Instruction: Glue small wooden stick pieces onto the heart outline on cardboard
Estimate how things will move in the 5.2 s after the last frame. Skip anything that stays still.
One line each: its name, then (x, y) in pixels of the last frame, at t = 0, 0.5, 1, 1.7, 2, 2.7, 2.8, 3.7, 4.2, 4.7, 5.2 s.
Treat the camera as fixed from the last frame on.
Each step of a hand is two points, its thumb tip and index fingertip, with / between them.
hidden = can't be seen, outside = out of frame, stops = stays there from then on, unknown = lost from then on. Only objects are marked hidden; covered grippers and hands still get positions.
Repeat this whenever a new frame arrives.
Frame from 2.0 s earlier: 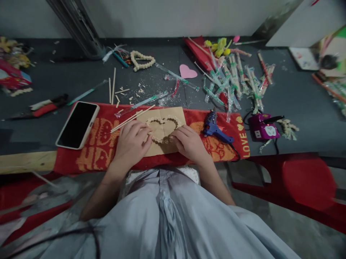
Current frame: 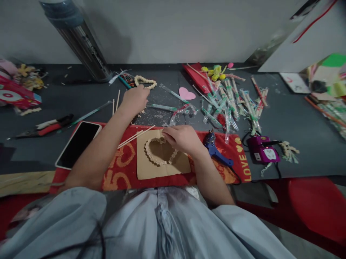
small wooden stick piece: hidden hidden hidden hidden hidden (134, 114) (135, 115) (145, 134) hidden hidden hidden
left hand: (147, 101)/(148, 96) (121, 123)/(122, 124) (128, 124)/(130, 124) (132, 124)/(133, 127) (134, 125)/(133, 126) (136, 117)/(135, 112) (137, 117)/(135, 114) (147, 133)/(144, 135) (143, 146)/(140, 145) (141, 144)/(138, 145) (137, 144)/(132, 146)
right hand: (164, 133)/(165, 135) (163, 136)/(163, 138) (163, 136)/(163, 139) (162, 137)/(164, 140) (162, 137)/(163, 139) (163, 136)/(164, 139) (163, 136)/(164, 139) (156, 137)/(154, 137) (143, 145)/(148, 146) (144, 142)/(148, 143) (156, 128)/(155, 128)

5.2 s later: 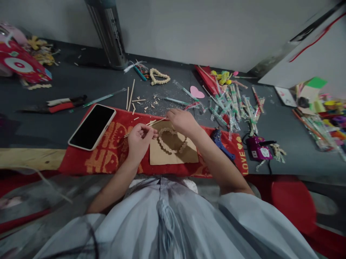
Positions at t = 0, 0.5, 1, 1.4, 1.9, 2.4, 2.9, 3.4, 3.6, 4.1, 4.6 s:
blue hot glue gun: (220, 143) (220, 143) (220, 143) (220, 143) (220, 143) (220, 143) (220, 143) (220, 143) (220, 143) (217, 141) (252, 134)
small wooden stick piece: hidden hidden hidden hidden hidden (159, 106) (164, 124) (183, 155) (191, 160) (208, 174) (203, 173)
left hand: (156, 129)/(150, 131) (157, 132)/(156, 130) (157, 132)/(157, 130) (157, 132)/(157, 130) (157, 134)/(160, 132) (145, 117)/(151, 116) (171, 128)/(167, 128) (194, 160)/(182, 156) (198, 164)/(187, 161) (210, 182)/(204, 172) (211, 179)/(202, 170)
right hand: (170, 118)/(168, 119) (172, 112)/(173, 113) (171, 111)/(174, 111) (158, 110)/(157, 109) (145, 110)/(145, 112) (165, 110)/(159, 109) (169, 129)/(163, 126) (183, 152)/(186, 149) (216, 143)/(214, 145) (218, 148)/(222, 143) (247, 141)/(238, 141)

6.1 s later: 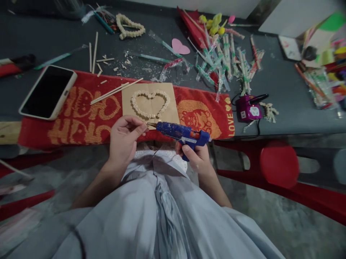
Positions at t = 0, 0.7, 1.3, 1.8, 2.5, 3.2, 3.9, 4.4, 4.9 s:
blue hot glue gun: (183, 135) (182, 135) (197, 130) (198, 106) (199, 110) (200, 113) stops
small wooden stick piece: (147, 125) (145, 125) (141, 120) (129, 110) (115, 97) (109, 93) (131, 93) (142, 98) (142, 98)
small wooden stick piece: hidden hidden hidden hidden hidden (126, 54) (136, 87) (146, 98) (145, 99)
left hand: (150, 126)/(139, 124) (149, 124)/(138, 124) (143, 120)/(131, 120) (130, 109)/(120, 108) (114, 94)/(110, 99) (106, 91)/(104, 96) (130, 92)/(121, 98) (145, 98)/(129, 103) (145, 99)/(131, 104)
right hand: (181, 147)/(178, 153) (180, 148)/(175, 153) (196, 142)/(183, 142) (200, 111)/(204, 108) (140, 58)/(140, 61) (128, 57)/(127, 59) (135, 90)/(136, 88) (146, 102)/(143, 101) (146, 103)/(140, 101)

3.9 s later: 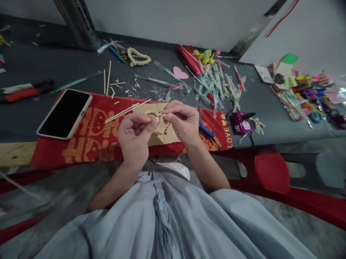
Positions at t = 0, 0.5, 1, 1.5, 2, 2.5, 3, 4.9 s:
small wooden stick piece: (158, 119) (168, 124) (168, 123) (158, 116) (157, 117) (165, 124) (167, 128) (161, 131)
small wooden stick piece: (163, 114) (170, 122) (169, 123) (160, 116) (161, 118) (167, 124) (169, 128) (163, 131)
left hand: (160, 119)/(147, 122) (172, 124)/(157, 127) (171, 124)/(158, 128) (163, 117)/(152, 118) (160, 117)/(152, 120) (165, 123)/(154, 126) (166, 129)/(162, 131) (162, 133)/(149, 125)
right hand: (163, 117)/(161, 114) (172, 126)/(164, 124) (170, 127)/(162, 124) (169, 120)/(163, 119) (166, 124)/(159, 119) (171, 125)/(165, 124) (171, 129)/(168, 129) (163, 129)/(163, 130)

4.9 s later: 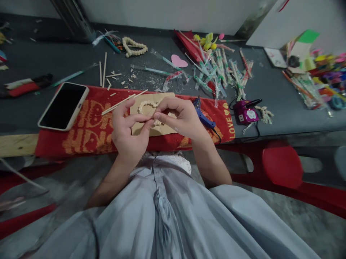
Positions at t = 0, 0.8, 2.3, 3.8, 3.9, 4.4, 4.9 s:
blue hot glue gun: (202, 116) (202, 116) (202, 116) (230, 100) (231, 103) (215, 128) (209, 131)
small wooden stick piece: (152, 119) (153, 125) (155, 127) (170, 124) (169, 123) (168, 122) (166, 124)
small wooden stick piece: (154, 118) (154, 125) (156, 127) (170, 124) (169, 123) (169, 122) (167, 124)
left hand: (154, 121)/(139, 113) (155, 124)/(140, 108) (159, 130)/(147, 117) (173, 126)/(161, 116) (172, 124)/(160, 115) (172, 122)/(157, 112) (170, 124)/(157, 113)
right hand: (151, 115)/(155, 117) (160, 131)/(158, 121) (159, 128)/(154, 129) (217, 110)/(217, 115) (219, 114)/(217, 121) (209, 140)/(199, 146) (203, 142)/(196, 149)

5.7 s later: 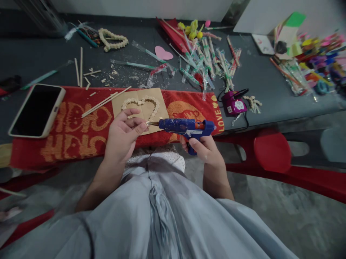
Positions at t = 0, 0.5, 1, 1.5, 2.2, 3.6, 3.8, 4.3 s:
blue hot glue gun: (187, 127) (192, 125) (191, 104) (163, 105) stops
small wooden stick piece: (146, 124) (147, 122) (138, 120) (116, 118) (98, 118) (98, 118) (102, 113) (105, 108)
small wooden stick piece: (148, 124) (148, 122) (139, 120) (117, 118) (100, 117) (99, 118) (104, 113) (106, 108)
small wooden stick piece: hidden hidden hidden hidden hidden (111, 72) (110, 83) (108, 94)
left hand: (150, 124)/(137, 113) (148, 123)/(136, 112) (139, 121)/(127, 112) (116, 119)/(107, 111) (97, 116)/(93, 112) (96, 116)/(89, 113) (101, 112)/(91, 109) (106, 109)/(88, 103)
right hand: (186, 139)/(185, 148) (191, 135)/(186, 144) (190, 113)/(194, 104) (148, 83)/(150, 85) (119, 73)/(119, 77) (120, 76)/(114, 78) (116, 83)/(113, 87) (123, 102)/(108, 97)

